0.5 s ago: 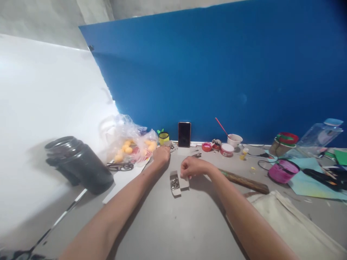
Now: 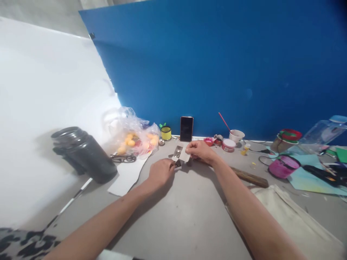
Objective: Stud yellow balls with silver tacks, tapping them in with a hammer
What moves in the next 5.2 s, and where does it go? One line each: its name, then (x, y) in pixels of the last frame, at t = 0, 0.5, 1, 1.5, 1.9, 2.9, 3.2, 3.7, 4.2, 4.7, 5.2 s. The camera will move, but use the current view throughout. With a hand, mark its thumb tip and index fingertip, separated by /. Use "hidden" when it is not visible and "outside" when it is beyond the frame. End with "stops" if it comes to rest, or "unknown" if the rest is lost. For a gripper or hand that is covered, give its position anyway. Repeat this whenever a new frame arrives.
small white cardboard tack box: (181, 154) (179, 152) (182, 151) (178, 153) (174, 153) (175, 151) (176, 150) (132, 172) (112, 187) (87, 207) (87, 207)
small yellow ball: hidden hidden hidden hidden hidden (160, 162) (159, 159) (109, 186) (135, 176) (153, 169) (167, 164)
left hand: (172, 166)/(172, 170) (173, 162)/(172, 163) (175, 166)/(174, 159) (171, 159)/(172, 160) (172, 160)/(174, 157) (168, 158)/(170, 161) (169, 157)/(168, 160) (124, 172)/(119, 182) unknown
right hand: (187, 153)/(188, 153) (185, 152)/(186, 153) (187, 150)/(188, 151) (184, 153)/(184, 154) (181, 154)/(181, 155) (183, 149)/(185, 151) (182, 149)/(184, 150) (183, 144)/(184, 148) (185, 146)/(186, 150) (181, 154)/(178, 153) (185, 155)/(181, 154)

